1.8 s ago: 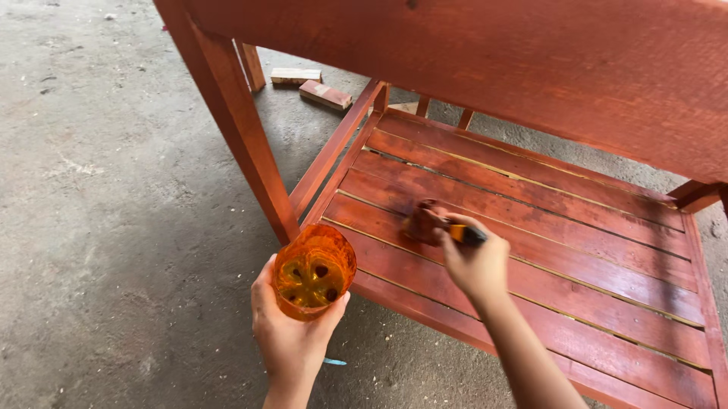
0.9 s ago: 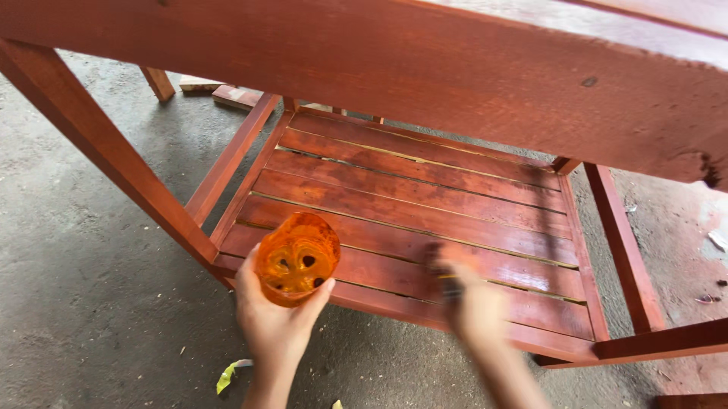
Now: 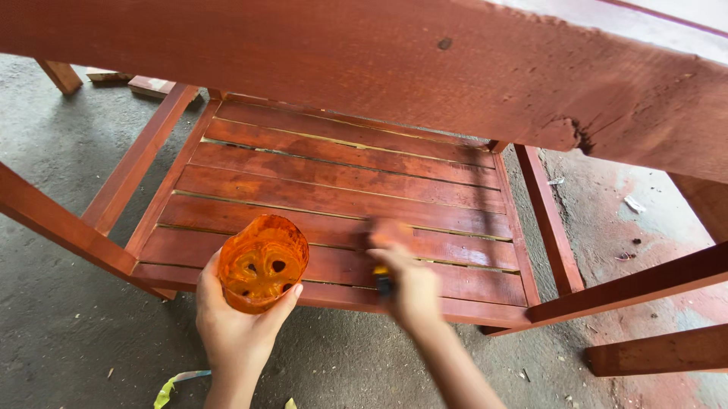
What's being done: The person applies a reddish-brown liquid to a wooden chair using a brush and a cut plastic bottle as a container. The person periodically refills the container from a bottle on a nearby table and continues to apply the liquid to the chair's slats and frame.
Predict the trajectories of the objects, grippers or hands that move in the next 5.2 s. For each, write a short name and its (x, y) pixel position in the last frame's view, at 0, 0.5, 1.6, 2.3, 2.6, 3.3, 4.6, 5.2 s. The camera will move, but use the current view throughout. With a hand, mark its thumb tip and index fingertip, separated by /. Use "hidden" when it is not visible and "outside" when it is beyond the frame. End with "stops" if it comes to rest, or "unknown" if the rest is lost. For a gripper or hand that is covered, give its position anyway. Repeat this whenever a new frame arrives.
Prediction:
orange-stained cut plastic bottle cup: (263, 262) (265, 270) (230, 262) (282, 269) (281, 260) (276, 244) (187, 216) (202, 215)
paintbrush with yellow and black handle: (386, 259) (509, 277) (344, 264) (444, 259) (434, 269) (313, 290) (326, 141) (328, 179)
left hand: (295, 285)/(227, 250) (295, 294)/(231, 256) (264, 283)/(192, 249) (292, 302)/(249, 237) (294, 286)/(247, 227) (290, 277)/(255, 226) (215, 242)/(139, 203) (233, 237)/(166, 200)
right hand: (390, 278)/(376, 251) (504, 290)/(502, 266) (344, 277)/(342, 255) (446, 271)/(447, 243) (436, 272)/(438, 248) (311, 302)/(300, 272) (331, 135)/(339, 138) (321, 198)/(321, 181)

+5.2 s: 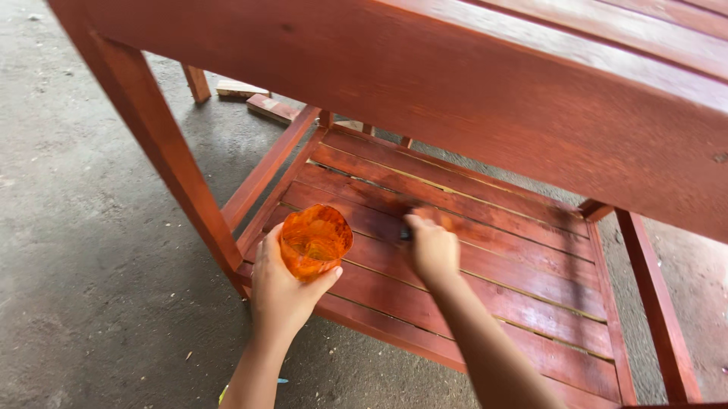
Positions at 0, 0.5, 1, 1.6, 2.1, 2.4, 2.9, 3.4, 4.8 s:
orange-stained cut plastic bottle cup: (314, 241) (307, 254) (73, 283) hidden hidden hidden hidden hidden hidden
paintbrush with yellow and black handle: (416, 224) (358, 191) (137, 50) hidden hidden hidden hidden hidden hidden
left hand: (336, 267)/(288, 222) (331, 280)/(272, 228) (73, 285)/(29, 268) unknown
right hand: (406, 240)/(409, 224) (364, 204)/(368, 193) (133, 160)/(151, 154) unknown

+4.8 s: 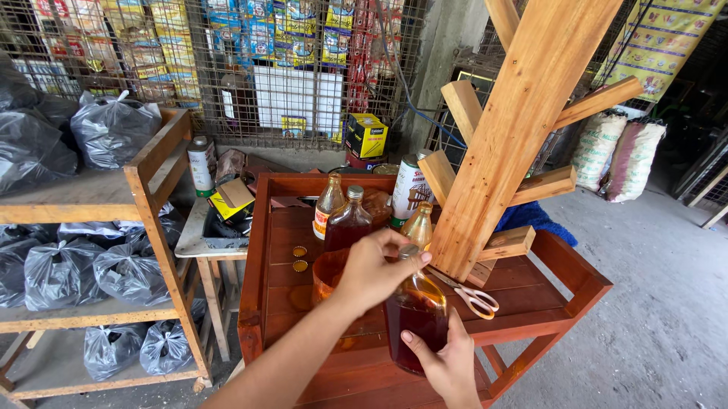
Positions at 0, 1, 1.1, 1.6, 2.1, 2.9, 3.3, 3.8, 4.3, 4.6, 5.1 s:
flat glass bottle of reddish-brown liquid: (416, 316) (411, 299) (407, 298) (396, 292) (399, 299) (398, 289) (399, 299) (430, 281) stops
small silver bottle cap: (409, 251) hidden hidden hidden hidden (334, 252) (354, 235) (403, 231) (445, 227) (443, 225) (443, 232)
left hand: (423, 261)/(409, 253) (346, 216)/(332, 231) (346, 221)/(332, 230) (323, 240)/(316, 240) (327, 245)/(320, 242) (336, 242)/(335, 246) (360, 225)/(364, 223) (449, 223)/(455, 212) (440, 224)/(460, 204) (445, 260)/(424, 209) (445, 265)/(422, 206)
right hand: (406, 330)/(425, 303) (408, 326)/(431, 284) (409, 327)/(428, 285) (405, 326)/(425, 287) (402, 327)/(420, 284) (389, 302)/(411, 271) (393, 314)/(412, 277) (423, 284)/(440, 256) (419, 290)/(438, 263) (458, 236)/(444, 207) (430, 230)/(459, 224)

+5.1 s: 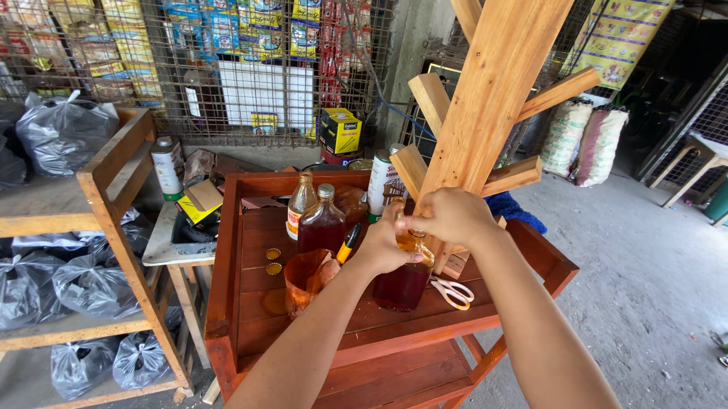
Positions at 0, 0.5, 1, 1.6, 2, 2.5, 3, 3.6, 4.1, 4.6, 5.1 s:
orange-stained cut plastic bottle cup: (309, 281) (309, 281) (309, 281) (309, 281) (323, 292) outside outside outside outside outside outside
paintbrush with yellow and black handle: (340, 256) (340, 256) (340, 256) (340, 256) (340, 256) outside outside outside outside outside outside
left hand: (421, 262)/(397, 204) (422, 264)/(402, 211) (422, 264)/(400, 207) (357, 286)/(314, 249) (344, 323)/(308, 273) outside outside outside outside outside outside
right hand: (405, 228)/(433, 220) (411, 234)/(399, 218) (421, 229)/(423, 218) (419, 232)/(422, 220) (371, 313)/(371, 282) outside outside outside outside outside outside

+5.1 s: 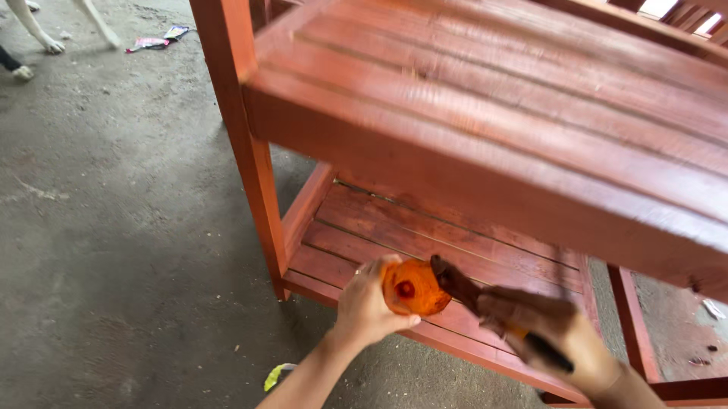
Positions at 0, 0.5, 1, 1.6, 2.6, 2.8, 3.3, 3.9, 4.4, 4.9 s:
orange-stained cut plastic bottle cup: (415, 289) (384, 235) (352, 232) (381, 221) (448, 261) (461, 265) (456, 268) (357, 244) (350, 236) (336, 239)
paintbrush with yellow and black handle: (495, 312) (493, 224) (424, 186) (586, 254) (519, 260) (579, 278) (583, 271) (420, 214) (396, 202) (390, 202)
left hand: (415, 317)/(396, 263) (408, 259)/(371, 230) (373, 262)/(332, 223) (399, 253)/(367, 214) (458, 295)/(431, 241) (468, 301)/(442, 245) (465, 305)/(438, 248) (375, 274)/(337, 233) (369, 265)/(326, 223) (356, 265)/(313, 229)
right hand: (494, 328)/(487, 302) (500, 213)/(493, 214) (431, 169)/(445, 178) (592, 243)/(609, 247) (516, 263)/(515, 250) (573, 279)/(576, 265) (583, 275)/(589, 259) (415, 215)/(412, 203) (406, 207)/(402, 190) (396, 209)/(396, 198)

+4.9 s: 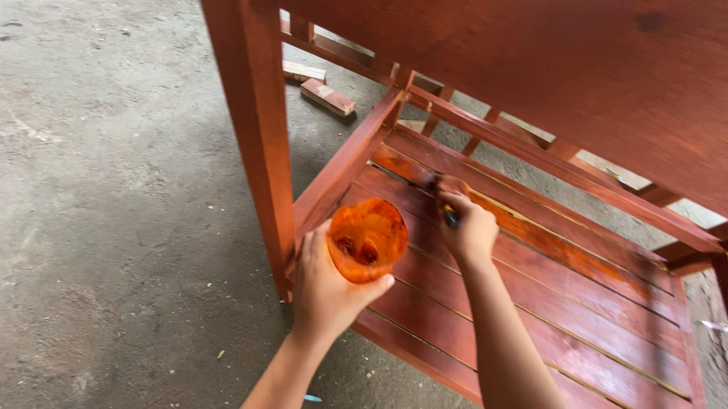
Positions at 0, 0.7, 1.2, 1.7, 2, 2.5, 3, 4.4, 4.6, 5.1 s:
orange-stained cut plastic bottle cup: (367, 240) (367, 237) (373, 248) (430, 264) (457, 278) (471, 284) (486, 295) (454, 247) (454, 245) (465, 246)
paintbrush with yellow and black handle: (447, 201) (455, 217) (411, 192) (585, 289) (645, 311) (627, 315) (530, 310) (640, 268) (630, 256) (551, 234)
left hand: (388, 278)/(339, 222) (388, 273)/(340, 221) (393, 285)/(347, 227) (450, 308)/(403, 242) (468, 322)/(433, 249) (472, 323)/(449, 244) (488, 317)/(469, 247) (464, 287)/(430, 217) (464, 286)/(432, 218) (473, 288)/(443, 219)
right hand: (441, 211)/(442, 197) (455, 230)/(451, 208) (412, 211)/(405, 186) (583, 305)/(586, 282) (638, 321)/(646, 304) (636, 338)/(626, 302) (522, 328)/(510, 304) (644, 258)/(659, 269) (621, 252)/(633, 244) (556, 249)/(556, 227)

